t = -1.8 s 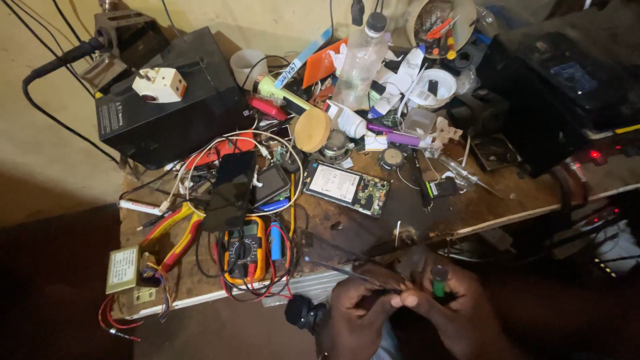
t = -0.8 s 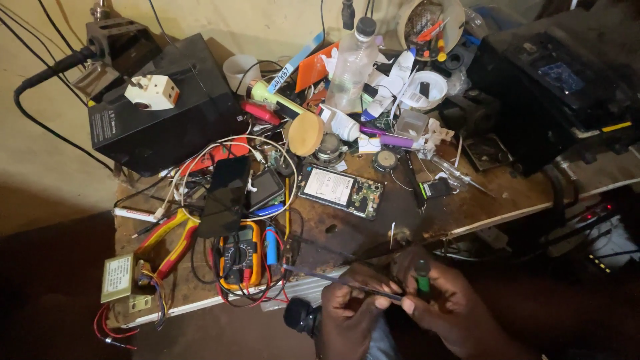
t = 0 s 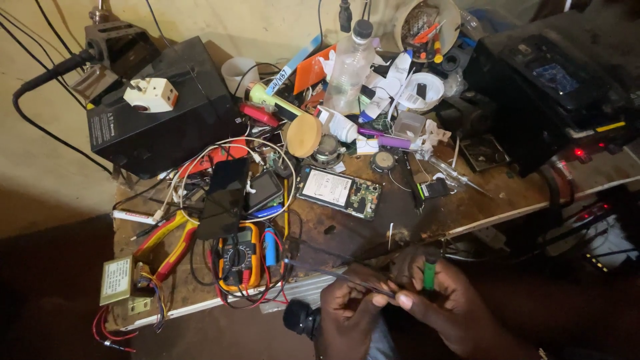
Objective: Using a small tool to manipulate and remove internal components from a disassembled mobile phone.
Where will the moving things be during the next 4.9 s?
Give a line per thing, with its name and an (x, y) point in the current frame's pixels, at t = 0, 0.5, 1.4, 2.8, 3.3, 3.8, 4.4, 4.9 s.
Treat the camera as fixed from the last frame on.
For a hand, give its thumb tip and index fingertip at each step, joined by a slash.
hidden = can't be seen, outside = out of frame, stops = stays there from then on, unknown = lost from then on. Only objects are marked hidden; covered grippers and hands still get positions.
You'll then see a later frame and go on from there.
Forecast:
black plastic phone frame: (355, 281) (352, 278) (361, 273) (362, 274) (364, 279) (367, 292) (373, 270) (373, 271)
green-handled screwdriver: (429, 274) (427, 277) (427, 273) (417, 287) (419, 296) (424, 298) (428, 260) (421, 263)
left hand: (387, 288)/(387, 291) (379, 287)/(381, 289) (388, 288)/(387, 290) (386, 291)/(386, 293) (362, 287)/(372, 286) (371, 311)/(372, 284) (374, 285)/(375, 241) (381, 277)/(382, 263)
right hand: (400, 297)/(417, 294) (403, 303)/(412, 296) (397, 288)/(406, 284) (398, 311)/(400, 299) (396, 323)/(396, 312) (400, 311)/(401, 317) (411, 271)/(400, 260) (409, 273)/(398, 272)

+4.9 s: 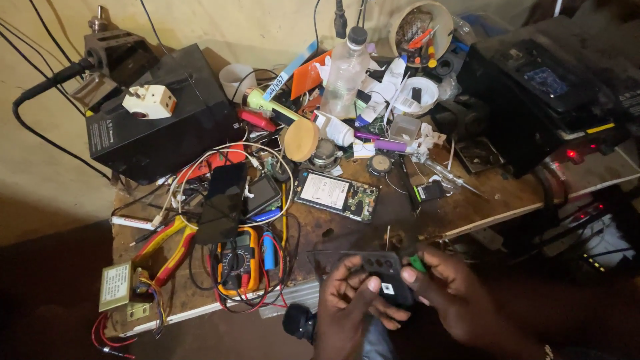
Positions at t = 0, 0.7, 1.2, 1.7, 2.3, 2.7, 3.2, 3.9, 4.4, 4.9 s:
black plastic phone frame: (370, 273) (370, 277) (369, 275) (358, 279) (357, 277) (357, 277) (371, 285) (370, 280) (341, 278) (348, 278)
green-handled screwdriver: (417, 264) (426, 270) (427, 268) (426, 306) (420, 321) (420, 319) (406, 289) (406, 285) (366, 278) (377, 273)
left hand: (378, 278)/(379, 264) (384, 284)/(382, 283) (391, 284)/(390, 286) (364, 285)/(369, 279) (369, 286)/(371, 284) (359, 282)/(378, 286) (359, 275)/(368, 276) (377, 283)/(374, 279) (332, 271)/(342, 272) (331, 268)/(347, 274)
right hand: (405, 274)/(395, 273) (408, 281)/(405, 283) (412, 273)/(399, 272) (397, 304)/(407, 303) (398, 310)/(406, 309) (394, 315)/(404, 311) (385, 303)/(384, 296) (380, 289)/(387, 293) (342, 279)/(343, 276) (352, 286)/(346, 276)

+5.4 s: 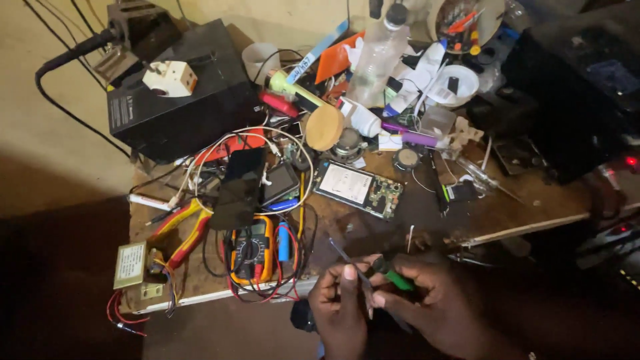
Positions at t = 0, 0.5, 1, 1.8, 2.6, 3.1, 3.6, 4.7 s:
black plastic phone frame: (367, 285) (384, 292) (383, 291) (350, 271) (325, 273) (314, 285) (309, 255) (312, 269)
green-handled screwdriver: (398, 280) (413, 293) (408, 293) (371, 269) (318, 232) (314, 239) (321, 239) (316, 231)
left hand: (348, 268)/(363, 274) (374, 281)/(370, 286) (372, 280)/(372, 285) (337, 256)/(349, 267) (314, 251)/(325, 254) (300, 257)/(311, 272) (304, 248)/(317, 243) (303, 258)/(321, 263)
right hand: (372, 297)/(370, 288) (388, 293)/(396, 298) (388, 295)/(385, 289) (356, 273)/(376, 288) (301, 248)/(324, 255) (292, 243)/(329, 261) (300, 236)/(294, 209) (295, 231)/(329, 256)

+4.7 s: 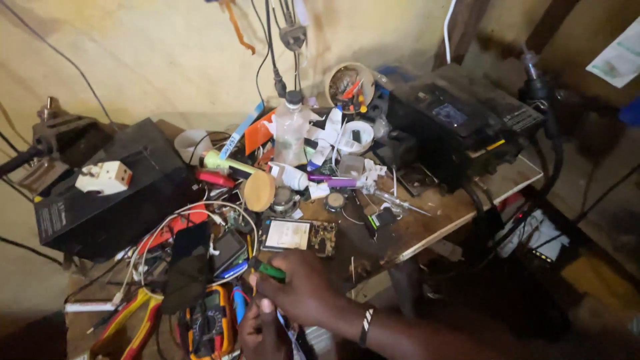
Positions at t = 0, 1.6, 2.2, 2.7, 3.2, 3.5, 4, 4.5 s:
black plastic phone frame: (274, 308) (286, 323) (278, 322) (288, 309) (298, 306) (302, 301) (299, 304) (304, 313)
green-handled screwdriver: (270, 271) (336, 203) (526, 170) (447, 206) (308, 269) (317, 263) (306, 255) (315, 265)
left hand: (265, 301)/(284, 302) (264, 298)/(287, 326) (255, 297)/(281, 322) (270, 295)/(296, 310) (287, 297)/(304, 298) (288, 297)/(308, 299) (296, 307)/(302, 295) (297, 299)/(309, 320)
right hand: (252, 276)/(286, 289) (326, 208)/(330, 216) (534, 144)/(532, 144) (354, 210)/(344, 199) (281, 278)/(289, 285) (291, 271)/(315, 279) (281, 265)/(301, 279) (290, 278)/(311, 289)

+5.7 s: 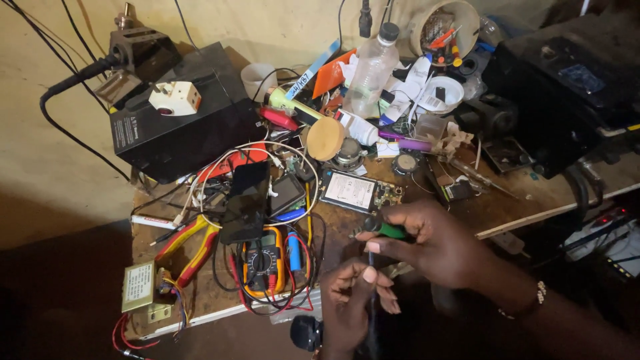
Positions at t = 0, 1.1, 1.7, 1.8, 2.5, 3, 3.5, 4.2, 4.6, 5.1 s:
black plastic phone frame: (372, 285) (385, 290) (364, 274) (362, 275) (369, 281) (377, 282) (369, 282) (382, 285) (386, 283) (371, 276)
green-handled screwdriver: (390, 230) (391, 235) (386, 240) (381, 246) (380, 246) (384, 235) (372, 238) (386, 235) (394, 234) (412, 208)
left hand: (374, 269)/(389, 285) (384, 277)/(391, 273) (359, 272)/(368, 266) (355, 269)/(364, 268) (363, 269)/(369, 269) (369, 268)/(377, 274) (358, 264)/(362, 239) (373, 265)/(384, 269) (381, 268)/(391, 269) (365, 266)/(381, 263)
right hand: (367, 245)/(397, 253) (371, 247)/(378, 257) (362, 258)/(358, 251) (355, 268)/(352, 258) (353, 251)/(344, 244) (357, 238)/(365, 265) (356, 251)/(355, 253) (363, 238)/(363, 256) (367, 227)/(371, 263) (381, 219)/(384, 229)

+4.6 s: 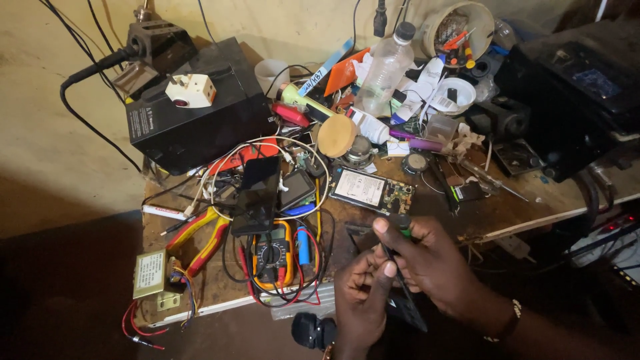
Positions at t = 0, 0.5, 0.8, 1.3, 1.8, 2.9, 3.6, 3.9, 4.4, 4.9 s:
black plastic phone frame: (396, 278) (381, 271) (382, 271) (388, 266) (394, 270) (380, 278) (382, 259) (384, 256) (384, 266) (380, 260)
green-handled screwdriver: (405, 230) (424, 205) (415, 221) (411, 221) (412, 216) (401, 232) (412, 230) (413, 232) (421, 256) (422, 252)
left hand: (391, 263)/(401, 265) (376, 261)/(391, 258) (376, 260)/(391, 258) (350, 257)/(360, 247) (343, 256)/(341, 256) (370, 261)/(381, 270) (380, 263)/(388, 267) (381, 266)/(391, 270) (377, 274)/(388, 260) (383, 268)/(387, 255)
right hand: (378, 222)/(381, 258) (393, 215)/(395, 225) (392, 229)/(375, 228) (382, 228)/(386, 240) (387, 228)/(386, 233) (380, 244)/(381, 237) (384, 252)/(381, 242) (383, 249)/(385, 252) (388, 288)/(393, 270) (390, 274)/(394, 262)

